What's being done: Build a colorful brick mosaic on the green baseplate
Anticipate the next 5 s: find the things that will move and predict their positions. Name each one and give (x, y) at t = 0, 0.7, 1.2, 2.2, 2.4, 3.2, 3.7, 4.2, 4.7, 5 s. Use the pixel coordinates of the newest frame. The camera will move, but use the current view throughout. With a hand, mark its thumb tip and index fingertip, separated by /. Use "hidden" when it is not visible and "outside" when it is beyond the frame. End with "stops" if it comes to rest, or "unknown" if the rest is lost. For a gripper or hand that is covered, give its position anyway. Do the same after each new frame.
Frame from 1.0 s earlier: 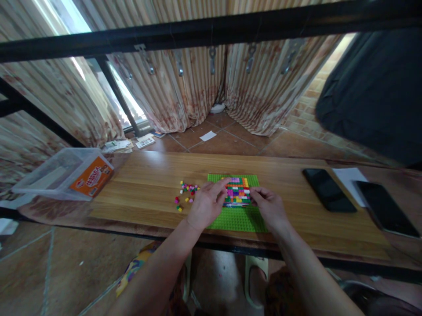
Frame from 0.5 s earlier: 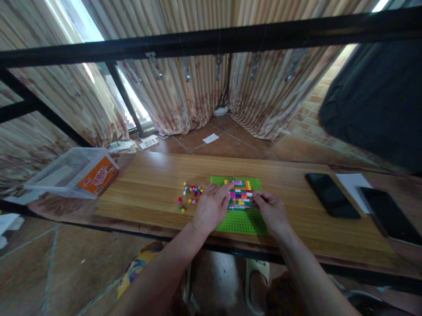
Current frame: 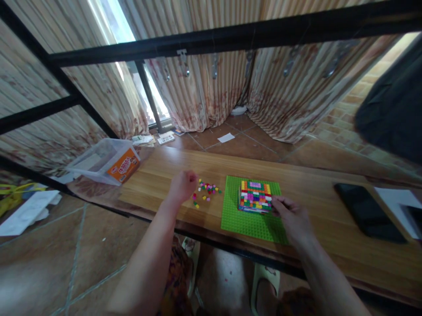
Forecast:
left hand: (195, 181)/(198, 182) (200, 186)/(204, 187) (201, 183)/(205, 185) (244, 195)/(244, 191) (246, 197)/(243, 191) (242, 193)/(240, 189) (196, 190)/(198, 190) (200, 190)/(204, 193) (208, 200)/(211, 200) (209, 196)/(212, 199)

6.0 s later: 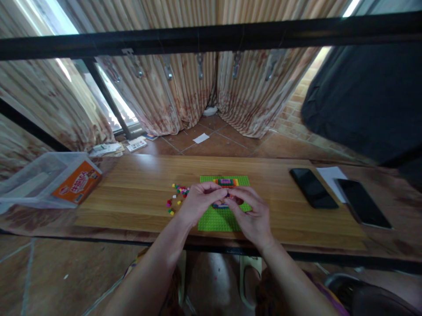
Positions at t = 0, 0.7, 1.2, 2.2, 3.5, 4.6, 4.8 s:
small light pink brick: (228, 192) (238, 192) stops
small yellow brick: hidden hidden hidden hidden hidden (215, 184) (233, 197)
left hand: (231, 192)/(226, 197) (213, 184)/(215, 190) (214, 188)/(216, 190) (214, 189)/(217, 191) (165, 188)/(171, 185) (217, 185)/(219, 186) (235, 194)/(236, 202)
right hand: (228, 200)/(225, 194) (242, 196)/(239, 195) (237, 197)/(235, 197) (237, 193)/(241, 193) (245, 190)/(247, 192) (247, 188)/(247, 187) (237, 202)/(237, 193)

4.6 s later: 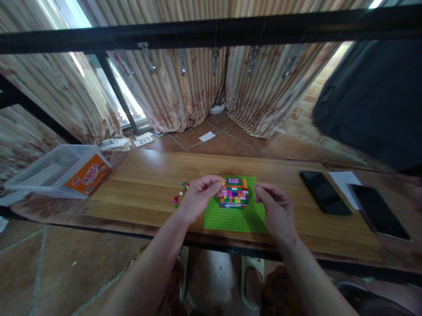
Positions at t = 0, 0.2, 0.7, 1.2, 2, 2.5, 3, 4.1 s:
small yellow brick: (224, 183) (241, 197) (251, 200) (200, 222) hidden hidden hidden hidden
small pink brick: hidden hidden hidden hidden hidden (217, 197) (247, 199) (249, 196)
left hand: (226, 184)/(227, 185) (244, 194)/(244, 202) (234, 194)/(236, 202) (178, 193)/(184, 193) (194, 186)/(198, 189) (218, 200)/(216, 198) (230, 195)/(226, 198) (221, 192)/(222, 195)
right hand: (256, 189)/(256, 188) (245, 202)/(246, 193) (251, 201)/(251, 199) (202, 222)/(197, 225) (196, 206)/(190, 209) (217, 201)/(212, 195) (246, 200)/(244, 198) (248, 192)/(248, 195)

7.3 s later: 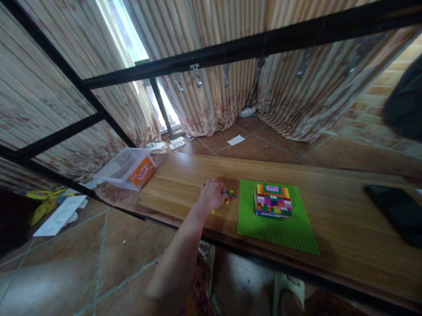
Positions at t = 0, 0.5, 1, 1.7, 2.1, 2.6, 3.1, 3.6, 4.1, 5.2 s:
small lilac-pink brick: hidden (238, 194) (235, 197) (222, 192) (237, 202) (265, 214) (282, 213) (290, 210) (289, 210) (285, 206)
left hand: (224, 195)/(224, 196) (240, 197)/(235, 200) (238, 196)/(236, 197) (224, 195)/(224, 195) (239, 205)/(239, 202) (272, 218)/(264, 214) (287, 215)/(286, 216) (285, 224)/(294, 210) (288, 229)/(295, 211) (288, 227)/(294, 210)

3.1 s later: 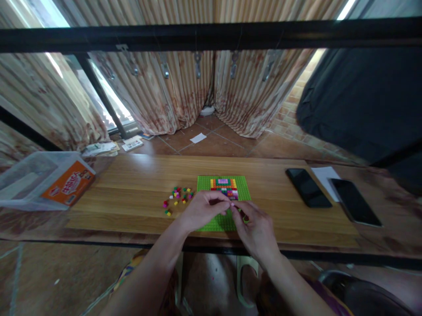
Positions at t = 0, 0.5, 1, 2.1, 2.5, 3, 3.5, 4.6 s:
small lilac-pink brick: (232, 205) (240, 199) (239, 200) (236, 196) (235, 196) (235, 196) (235, 196) hidden
left hand: (233, 206)/(233, 207) (233, 214)/(240, 199) (236, 218)/(241, 200) (236, 216)/(241, 199) (222, 204)/(227, 202) (168, 198)/(171, 202) (177, 197)/(180, 198) (230, 200)/(231, 201)
right hand: (233, 208)/(227, 205) (243, 199)/(235, 199) (240, 199)/(233, 198) (236, 194)/(234, 196) (243, 187)/(238, 198) (240, 189)/(237, 197) (238, 190)/(237, 198) (238, 189)/(233, 196)

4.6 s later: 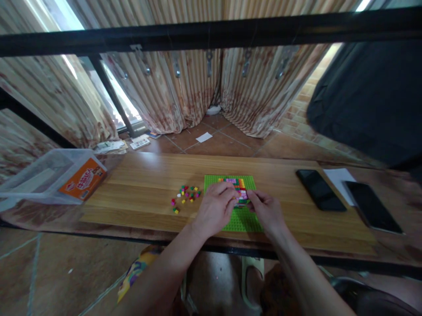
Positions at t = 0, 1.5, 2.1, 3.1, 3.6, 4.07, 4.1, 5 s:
small pale pink brick: hidden hidden hidden hidden hidden (191, 190) (193, 189) (236, 195)
left hand: (238, 199)/(240, 201) (242, 197)/(242, 201) (240, 198)/(242, 202) (215, 187)/(218, 187) (182, 196)/(190, 195) (190, 191)/(193, 193) (192, 190)/(195, 191) (240, 199)/(240, 198)
right hand: (246, 188)/(241, 196) (242, 192)/(239, 194) (251, 186)/(244, 197) (239, 190)/(239, 192) (241, 191)/(240, 192) (240, 189)/(239, 192) (241, 189)/(239, 191) (238, 195)/(236, 197)

